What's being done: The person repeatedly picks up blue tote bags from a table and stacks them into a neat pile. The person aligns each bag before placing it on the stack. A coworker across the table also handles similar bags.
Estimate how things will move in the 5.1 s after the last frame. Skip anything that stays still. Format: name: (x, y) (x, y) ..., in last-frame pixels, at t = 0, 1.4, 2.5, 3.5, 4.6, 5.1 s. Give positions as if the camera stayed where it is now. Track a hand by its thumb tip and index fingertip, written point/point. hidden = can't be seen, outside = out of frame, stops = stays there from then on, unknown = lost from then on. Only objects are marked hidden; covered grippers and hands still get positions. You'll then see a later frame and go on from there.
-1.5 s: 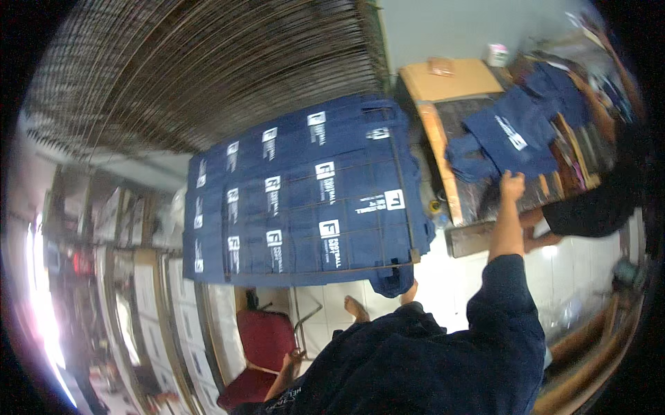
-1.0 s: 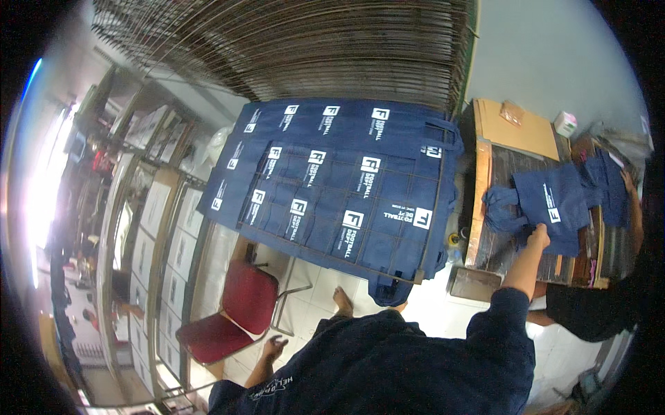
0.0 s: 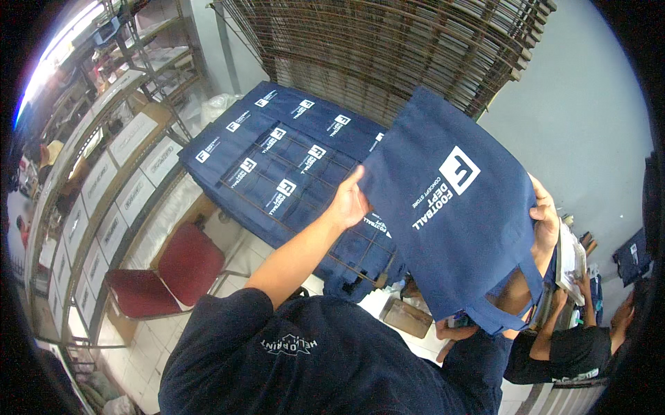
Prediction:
blue printed tote bag: (447, 202) (278, 131) (279, 141) (277, 136) stops
blue printed tote bag: hidden hidden hidden (461, 185) (511, 234) (508, 199)
left hand: (358, 164)/(384, 169) (235, 129)/(237, 126) (242, 146)/(238, 141) (232, 137)/(222, 131) (263, 241)/(263, 229) (388, 243)/(386, 244)
right hand: (537, 211)/(514, 171) (360, 153)/(360, 146) (347, 157)/(347, 153) (345, 164)/(351, 155) (457, 228)/(468, 224) (505, 208)/(504, 196)

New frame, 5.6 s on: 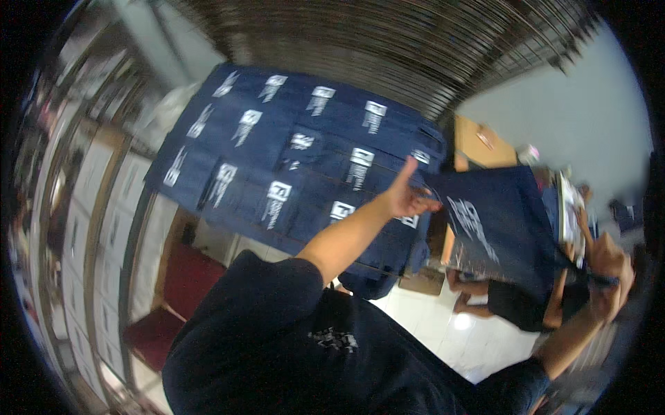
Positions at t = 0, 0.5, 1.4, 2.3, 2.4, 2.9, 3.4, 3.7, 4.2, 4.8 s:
blue printed tote bag: (494, 223) (375, 211) (277, 129) (289, 142) stops
blue printed tote bag: hidden hidden hidden hidden hidden (503, 189) (503, 189) (503, 189) (503, 189) (515, 203)
left hand: (410, 160)/(431, 191) (373, 211)/(387, 242) (248, 144)/(250, 124) (253, 161)/(251, 149) (254, 162)/(251, 150) (250, 162)/(248, 152) (248, 162)/(244, 152) (243, 160)/(237, 148) (282, 223)/(280, 206) (268, 287)/(262, 274)
right hand: (611, 279)/(601, 265) (611, 76)/(600, 105) (474, 110)/(467, 114) (395, 158)/(393, 153) (395, 159)/(393, 154) (395, 168)/(394, 161) (389, 173)/(388, 165) (391, 184)/(395, 178) (457, 224)/(464, 222) (444, 182)/(448, 179)

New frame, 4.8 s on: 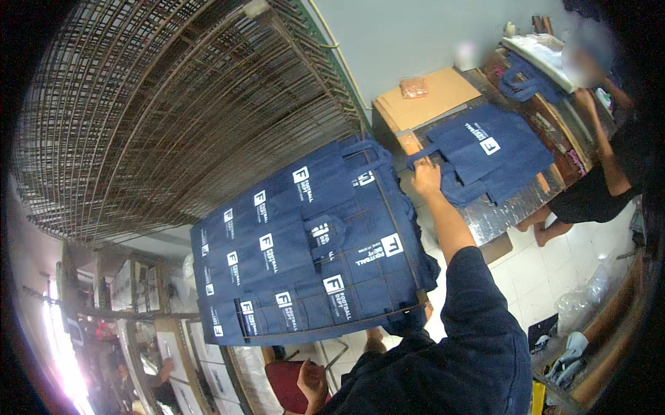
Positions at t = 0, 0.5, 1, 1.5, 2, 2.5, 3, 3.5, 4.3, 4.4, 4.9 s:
blue printed tote bag: (480, 141) (490, 317) outside (297, 397) (283, 263) (303, 245) (308, 240) (312, 238) (327, 232) (319, 235) (319, 236)
left hand: (320, 369)/(310, 361) (366, 247)/(398, 250) (340, 262)/(387, 275) (388, 290)/(394, 266) (304, 276)/(294, 263) (299, 268)/(291, 262) (299, 270)/(289, 265) (299, 272)/(289, 267) (301, 273)/(292, 269) (297, 276)/(288, 272) (294, 325)/(280, 316)
right hand: (415, 171)/(417, 165) (472, 179)/(465, 169) unknown

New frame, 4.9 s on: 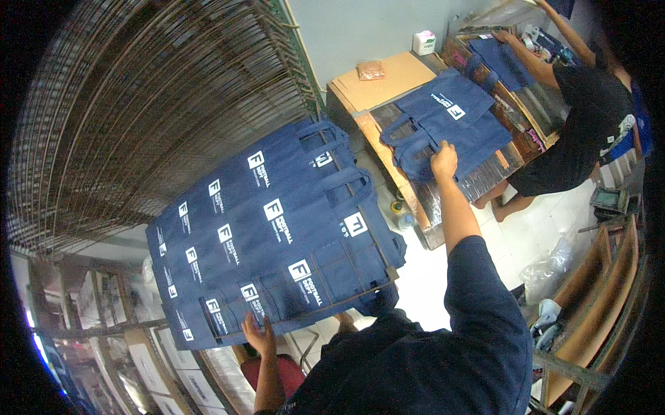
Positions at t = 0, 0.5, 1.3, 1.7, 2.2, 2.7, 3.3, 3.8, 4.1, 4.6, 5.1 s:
blue printed tote bag: (448, 107) (448, 112) (440, 148) (426, 199) (320, 218) (159, 283) (149, 303) (131, 344) (136, 331) (165, 327) (175, 331)
left hand: (266, 320)/(251, 313) (281, 334)/(264, 325) (429, 210)/(402, 154) (385, 168)/(365, 134) (178, 200)/(199, 152) (112, 284)/(120, 262) (121, 316)/(116, 308) (104, 329)/(101, 316) (92, 321)/(81, 302) (189, 360)/(213, 346) (189, 348)/(177, 334)
right hand: (438, 154)/(442, 144) (429, 140)/(428, 137) (394, 149)/(385, 120) (362, 183)/(371, 125) (478, 227)/(470, 225) (307, 298)/(268, 288) (187, 290)/(180, 265) (145, 287)/(121, 248) (144, 312)/(140, 288) (139, 325)/(132, 298) (187, 300)/(188, 288)

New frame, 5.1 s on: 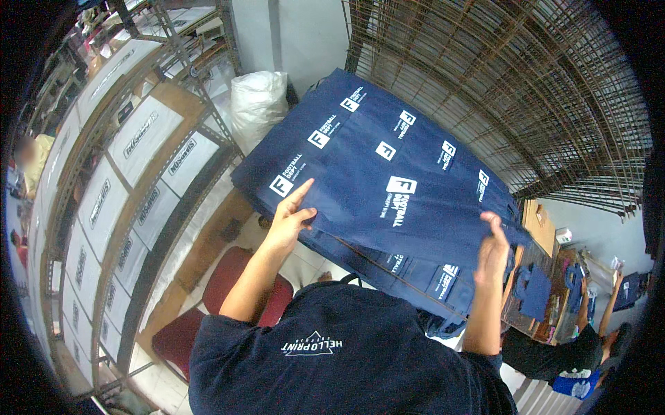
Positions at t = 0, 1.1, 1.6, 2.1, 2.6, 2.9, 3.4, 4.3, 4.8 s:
blue printed tote bag: (395, 202) (349, 209) (347, 208) stops
left hand: (315, 211)/(313, 182) (289, 213)/(285, 207) (285, 215)/(281, 208) (282, 215)/(278, 207) (281, 213)/(277, 206) (277, 213)/(270, 208) (280, 260)/(270, 267) (419, 269)/(409, 266) (348, 292)/(339, 295)
right hand: (487, 223)/(484, 213) (415, 253)/(413, 248) (420, 254)/(420, 253) (415, 263)/(421, 262) (413, 267)/(422, 267) (413, 267)/(422, 265) (457, 288)/(463, 289) (509, 291)/(507, 293) (523, 287)/(526, 285)

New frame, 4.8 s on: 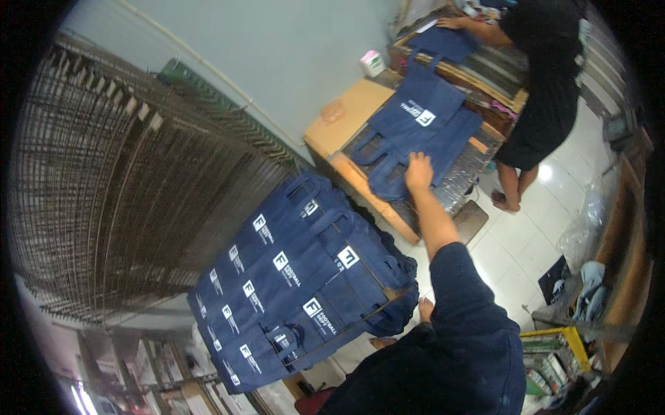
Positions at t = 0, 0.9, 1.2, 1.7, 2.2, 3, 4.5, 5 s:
blue printed tote bag: (418, 112) (370, 129) (390, 210) (324, 294) (314, 353) (252, 343) (290, 331) (290, 332)
left hand: (318, 378)/(318, 384) (323, 371)/(322, 368) (331, 293)/(383, 280) (300, 363)/(287, 326) (275, 369)/(254, 338) (211, 379)/(187, 351) (281, 370)/(276, 365) (281, 370)/(275, 366)
right hand: (411, 166)/(412, 159) (388, 82)/(385, 72) (405, 132)/(396, 113) (368, 298)/(359, 267) (360, 362)/(346, 334) (360, 327)/(348, 289) (339, 285)/(334, 280) (340, 285)/(334, 280)

